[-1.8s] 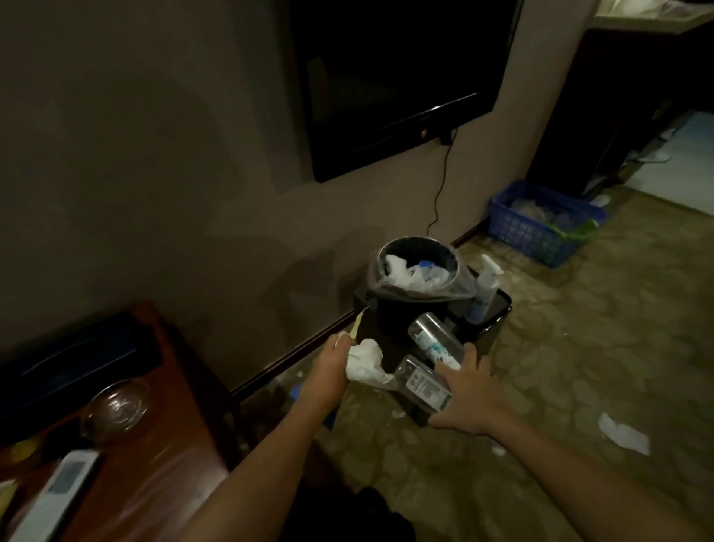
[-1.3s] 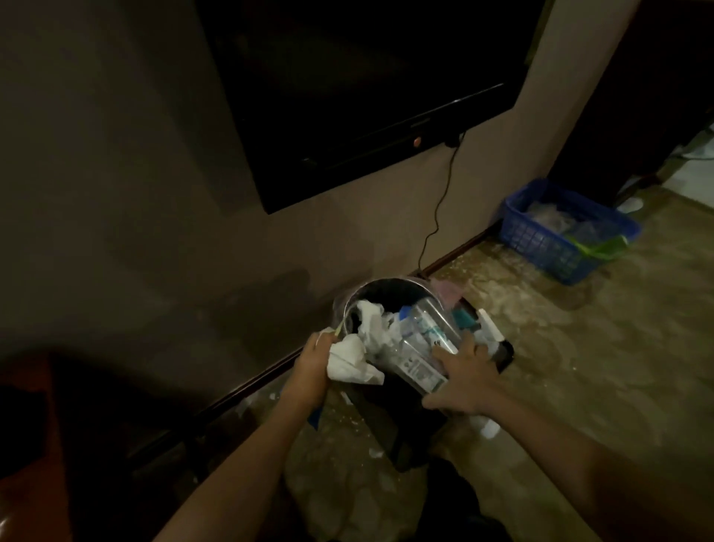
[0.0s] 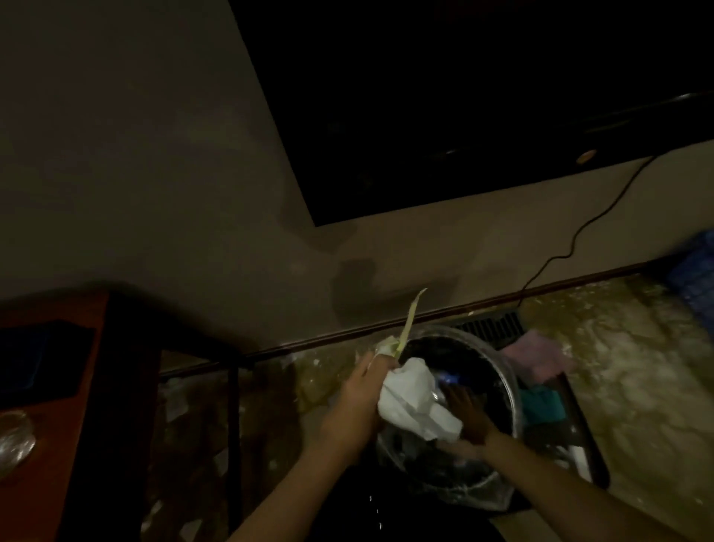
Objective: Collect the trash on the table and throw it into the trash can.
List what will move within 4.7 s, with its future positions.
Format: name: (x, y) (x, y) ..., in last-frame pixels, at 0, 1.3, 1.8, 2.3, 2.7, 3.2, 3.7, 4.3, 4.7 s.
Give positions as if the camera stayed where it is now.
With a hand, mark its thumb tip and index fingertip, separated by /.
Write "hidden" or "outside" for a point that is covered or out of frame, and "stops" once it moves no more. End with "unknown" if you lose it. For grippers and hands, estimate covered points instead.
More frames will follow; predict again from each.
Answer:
bunch of white tissue and wrappers with a yellow strip: (411, 397) (448, 390) (453, 438) hidden hidden hidden hidden hidden hidden
left hand: (398, 383)/(403, 376) (447, 404)/(441, 360) (360, 433)/(354, 401) outside outside outside outside outside outside
right hand: (431, 396)/(434, 360) (469, 419)/(471, 396) (438, 435)/(440, 416) outside outside outside outside outside outside

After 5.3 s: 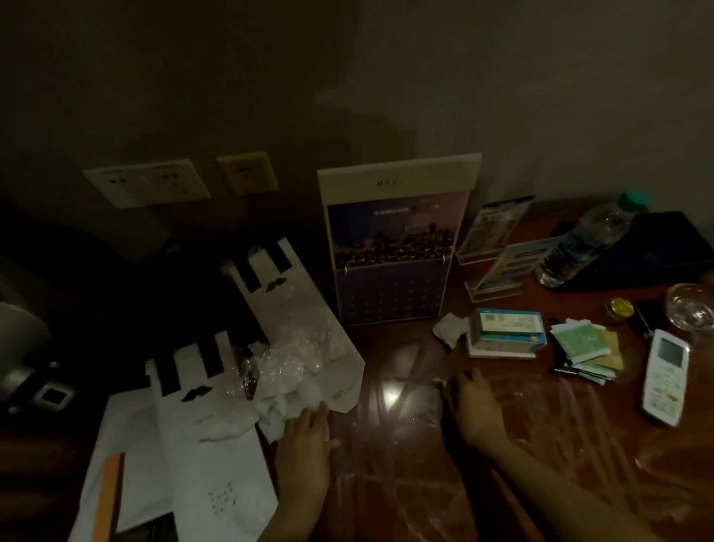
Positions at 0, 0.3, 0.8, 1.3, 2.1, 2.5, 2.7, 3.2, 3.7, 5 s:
crumpled white tissues: (279, 411) (279, 411) (279, 411) (279, 411) (279, 411) (279, 411) (279, 411) (301, 410) (252, 426) (223, 475)
crumpled clear plastic wrap: (284, 363) (284, 363) (284, 363) (284, 363) (284, 363) (313, 349) (310, 370) (391, 405) (361, 399) (383, 422)
small torn wrapper scrap: (442, 386) (434, 400) hidden hidden hidden hidden hidden hidden hidden hidden
left hand: (341, 442)/(327, 401) (339, 424)/(328, 395) (335, 414)/(330, 392) (337, 415)/(332, 391) (316, 441)/(303, 417) (254, 482)/(240, 455) (263, 470)/(232, 428) (297, 417)/(295, 367) (236, 439)/(236, 426) (223, 479)/(204, 466)
right hand: (444, 386)/(450, 387) (438, 395)/(445, 386) (424, 419)/(429, 420) (432, 346)/(438, 311) (351, 386)/(333, 374) (327, 411)/(312, 398) (318, 451)/(316, 433) (385, 444)/(378, 403) (341, 425)/(337, 383) (382, 511)/(365, 481)

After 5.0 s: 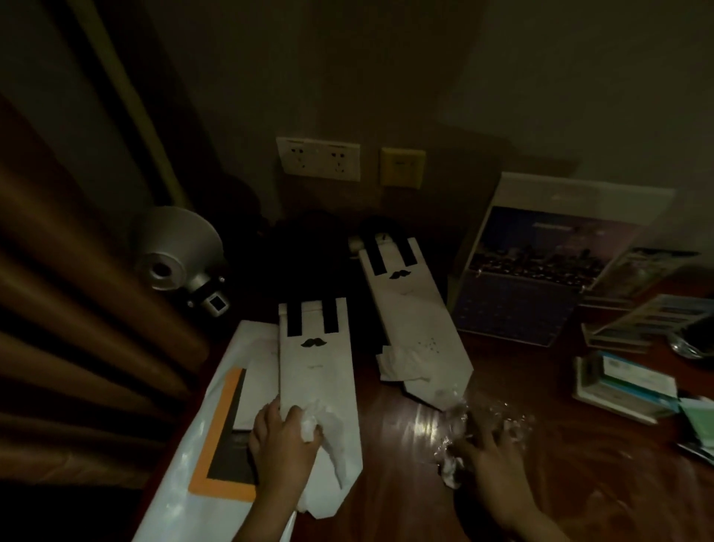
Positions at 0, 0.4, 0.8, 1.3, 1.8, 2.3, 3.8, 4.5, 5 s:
white moustache bag with black handles: (319, 397) (319, 397) (319, 397) (319, 397) (319, 392) (325, 392) (331, 396) outside outside
white moustache bag with black handles: (417, 320) (417, 320) (417, 320) (418, 320) (413, 335) (418, 335) (462, 432) outside outside
crumpled white tissues: (316, 422) (322, 417) (324, 417) (322, 413) (319, 416) (325, 420) (336, 411) outside outside
crumpled clear plastic wrap: (482, 430) (477, 445) (407, 380) (430, 361) (432, 372) (463, 469) (481, 491) outside outside
left hand: (319, 425)/(304, 408) (326, 420)/(312, 398) (331, 418)/(314, 394) (325, 419)/(310, 389) (321, 421)/(308, 395) (324, 418)/(312, 396) (322, 409)/(326, 406) outside outside
right hand: (462, 514)/(451, 479) (445, 520)/(439, 473) (410, 367)/(398, 336) (419, 365)/(455, 321) (427, 380)/(453, 363) (471, 466)/(482, 440) (477, 499)/(485, 510) outside outside

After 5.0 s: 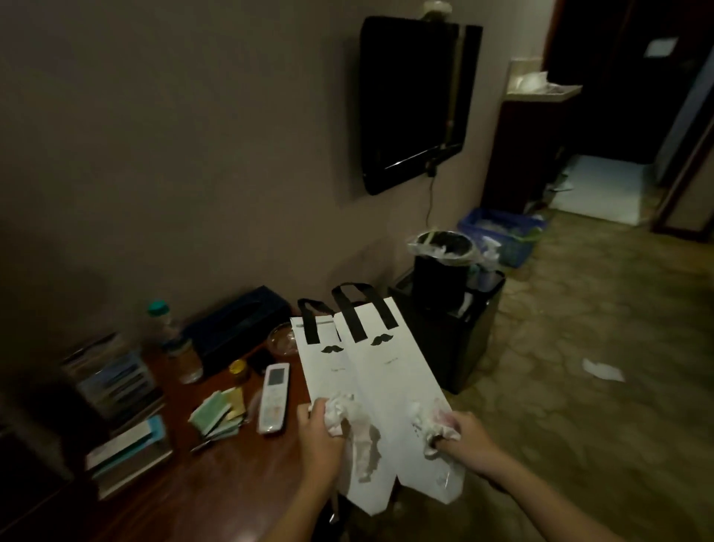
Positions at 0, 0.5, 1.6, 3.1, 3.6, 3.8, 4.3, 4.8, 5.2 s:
white moustache bag with black handles: (338, 397) (436, 290) (400, 238) (426, 213) (437, 222) (430, 230) (424, 236) (419, 232) (418, 232)
white moustache bag with black handles: (399, 391) (474, 307) (415, 240) (434, 217) (455, 207) (454, 202) (449, 205) (439, 227) (448, 231)
crumpled white tissues: (344, 417) (447, 310) (416, 242) (438, 218) (438, 225) (433, 233) (428, 240) (422, 235) (421, 236)
crumpled clear plastic wrap: (433, 427) (497, 331) (469, 228) hidden hidden hidden hidden hidden hidden
left hand: (330, 424)/(334, 408) (449, 314)/(452, 306) (415, 242)/(412, 240) (439, 223)/(440, 213) (439, 230)/(440, 221) (434, 236)/(431, 229) (429, 241)/(425, 236) (423, 237)/(418, 232) (422, 237)/(418, 232)
right hand: (433, 445)/(438, 437) (493, 337)/(494, 329) (470, 232)/(474, 230) (444, 204)/(435, 210) (468, 198)/(460, 201) (467, 204)/(463, 202) (462, 210)/(465, 210) (456, 225)/(455, 224) (466, 234)/(464, 236)

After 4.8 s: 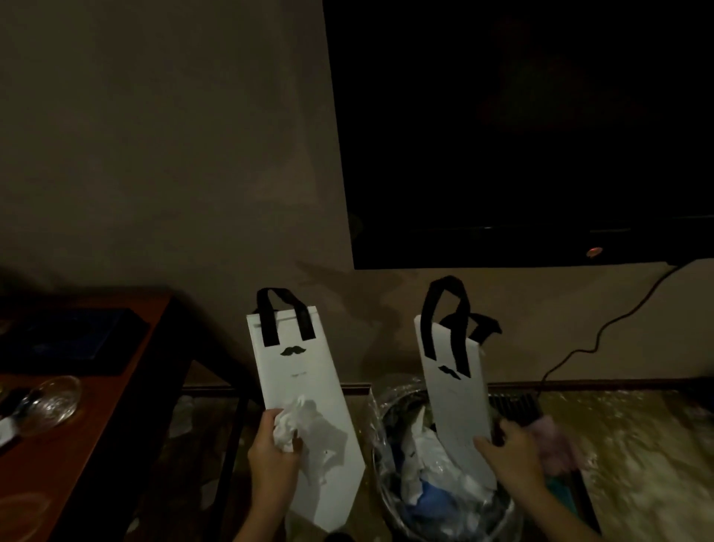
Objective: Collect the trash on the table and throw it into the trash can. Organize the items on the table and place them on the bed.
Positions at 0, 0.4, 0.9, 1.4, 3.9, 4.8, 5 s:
white moustache bag with black handles: (307, 410) (312, 405) (309, 412) (321, 426) (472, 500) (492, 497) (492, 497)
white moustache bag with black handles: (457, 400) (491, 417) (441, 421) (439, 411) stops
crumpled white tissues: (295, 425) (302, 421) (293, 428) (301, 442) hidden hidden hidden
left hand: (297, 428)/(293, 412) (304, 424)/(302, 410) (296, 429)/(297, 418) (304, 438)/(304, 426) (411, 443)/(411, 442) (350, 531)/(350, 515) outside
right hand: (475, 439)/(483, 433) (496, 472)/(498, 466) (464, 480)/(477, 480) (357, 436)/(368, 439) (487, 505)/(493, 500) outside outside

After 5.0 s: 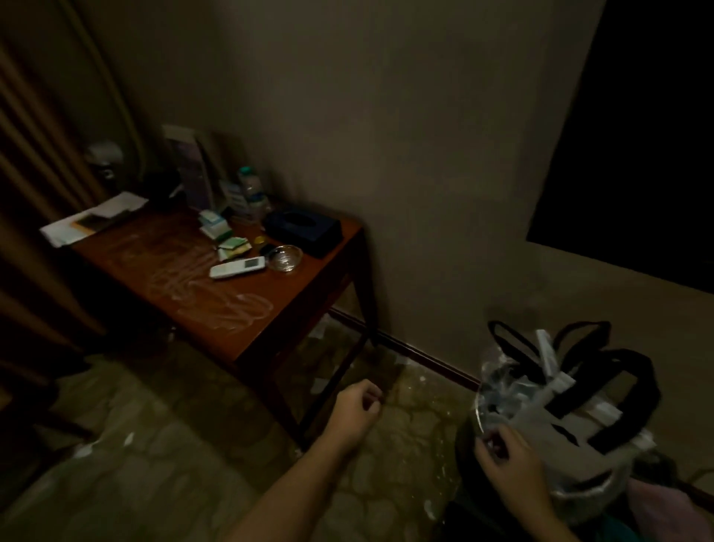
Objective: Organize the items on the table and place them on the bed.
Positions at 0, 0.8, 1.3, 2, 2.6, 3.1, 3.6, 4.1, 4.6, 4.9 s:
stack of small blue and white boxes: (214, 225) (214, 225) (214, 225) (214, 225) (214, 225) (204, 237) (208, 241) (207, 241) (198, 244) (196, 249)
stack of green and yellow sachets: (233, 247) (233, 247) (233, 247) (233, 247) (233, 247) (233, 247) (220, 256) (215, 257) (206, 245) (210, 259)
black razor: hidden hidden hidden (204, 258) (204, 258) (189, 249) (188, 238) (188, 238) (188, 238) hidden
left hand: (378, 398)/(382, 392) (96, 375)/(99, 368) (69, 321)/(70, 313) (110, 270)/(108, 260) (149, 242)/(158, 238) (184, 234)/(211, 212) (194, 232)/(216, 226) (196, 228)/(215, 228) (185, 234)/(200, 234) (177, 239)/(203, 236)
right hand: (475, 445)/(481, 445) (194, 359)/(181, 349) (148, 305)/(141, 297) (154, 268)/(152, 267) (193, 255)/(205, 247) (183, 250)/(197, 245) (212, 249)/(237, 239) (207, 251)/(226, 245) (197, 241)/(204, 240) (201, 248)/(212, 256)

